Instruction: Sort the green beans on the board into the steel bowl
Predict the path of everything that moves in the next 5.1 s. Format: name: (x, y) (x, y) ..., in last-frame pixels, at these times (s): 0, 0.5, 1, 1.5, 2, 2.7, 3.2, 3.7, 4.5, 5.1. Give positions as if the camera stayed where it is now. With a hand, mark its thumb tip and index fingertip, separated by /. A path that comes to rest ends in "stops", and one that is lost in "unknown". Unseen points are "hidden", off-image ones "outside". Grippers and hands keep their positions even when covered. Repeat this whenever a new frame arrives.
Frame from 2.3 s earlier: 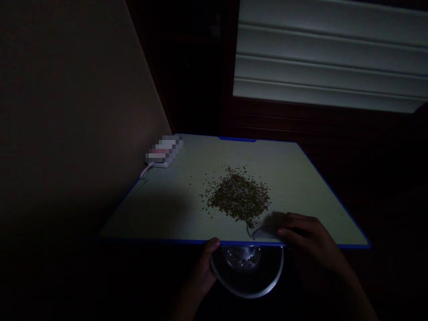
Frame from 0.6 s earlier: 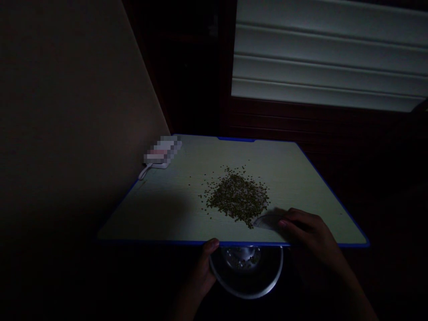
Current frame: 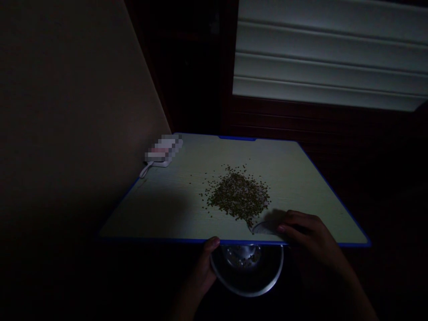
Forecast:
right hand: (280, 229)/(279, 235) (279, 232)/(281, 239) (279, 234)/(280, 240) (279, 233)/(281, 241) (283, 220)/(284, 226) (281, 223)/(284, 231) (282, 225)/(288, 234) (282, 224)/(288, 233) (280, 227)/(284, 236) (280, 231)/(281, 239)

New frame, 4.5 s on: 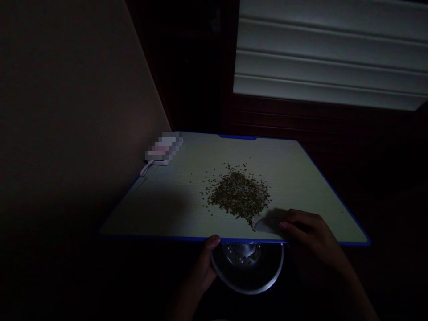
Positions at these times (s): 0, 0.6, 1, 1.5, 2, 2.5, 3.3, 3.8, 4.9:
small metal spoon: (267, 221) (266, 225) (266, 226) (267, 226) (267, 226) (267, 219) (263, 227) (263, 229) (265, 216)
right hand: (281, 226)/(285, 234) (281, 229)/(282, 237) (280, 230)/(280, 238) (280, 232)/(282, 239) (280, 232)/(281, 239) (281, 225)/(282, 231) (278, 232)/(276, 235) (279, 234)/(277, 236) (282, 223)/(279, 229)

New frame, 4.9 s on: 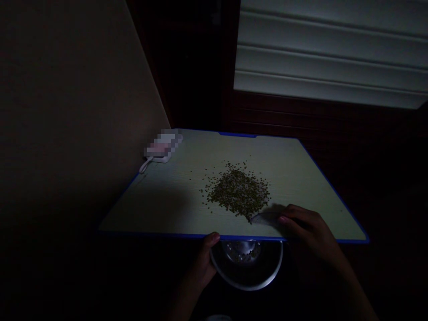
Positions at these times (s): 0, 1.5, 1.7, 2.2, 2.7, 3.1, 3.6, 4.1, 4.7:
small metal spoon: (265, 213) (263, 227) (263, 227) (270, 210) (267, 215) (267, 211) (267, 214) (267, 216) (266, 219)
right hand: (282, 220)/(279, 226) (281, 230)/(278, 236) (280, 229)/(279, 237) (285, 216)/(281, 220) (284, 221)/(279, 223) (284, 219)/(279, 220) (285, 221)/(280, 222) (284, 222)/(279, 225) (283, 226)/(275, 226)

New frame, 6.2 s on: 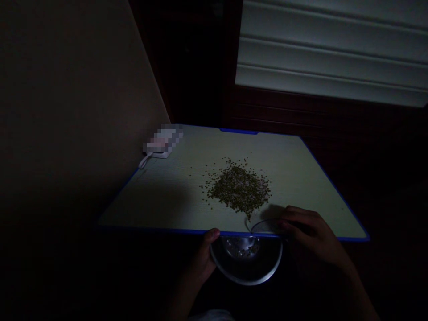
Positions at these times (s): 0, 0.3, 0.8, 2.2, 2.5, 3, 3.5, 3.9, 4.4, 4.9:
small metal spoon: (265, 221) (265, 221) (266, 212) (262, 223) (262, 222) (262, 223) (264, 211) (264, 211) (266, 210) (264, 215)
right hand: (283, 226)/(277, 230) (283, 226)/(277, 229) (283, 221)/(277, 221) (281, 228)/(273, 227) (281, 228)/(274, 228) (281, 229)/(274, 229) (283, 220)/(278, 221) (282, 221)/(277, 222) (282, 220)/(276, 220) (282, 224)/(274, 224)

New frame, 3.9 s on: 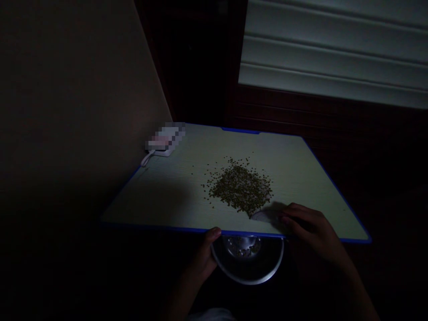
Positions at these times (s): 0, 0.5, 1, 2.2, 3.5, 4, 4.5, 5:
small metal spoon: (265, 211) (267, 210) (265, 214) (262, 225) (262, 227) (263, 215) (263, 214) (261, 219)
right hand: (284, 221)/(278, 222) (284, 220)/(278, 220) (283, 224)/(276, 224) (281, 231)/(274, 231) (281, 232)/(273, 230) (283, 225)/(276, 225) (280, 225)/(272, 224) (279, 227)/(272, 226)

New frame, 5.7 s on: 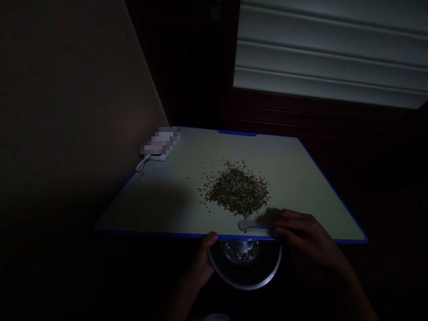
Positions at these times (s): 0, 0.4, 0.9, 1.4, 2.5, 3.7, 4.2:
small metal spoon: (258, 226) (258, 231) (259, 231) (262, 215) (259, 218) (259, 230) (262, 212)
right hand: (277, 232)/(270, 233) (278, 236)/(271, 235) (279, 235)/(272, 235) (281, 223)/(274, 224) (278, 227)/(270, 226) (278, 234)/(271, 235) (280, 221)/(275, 222)

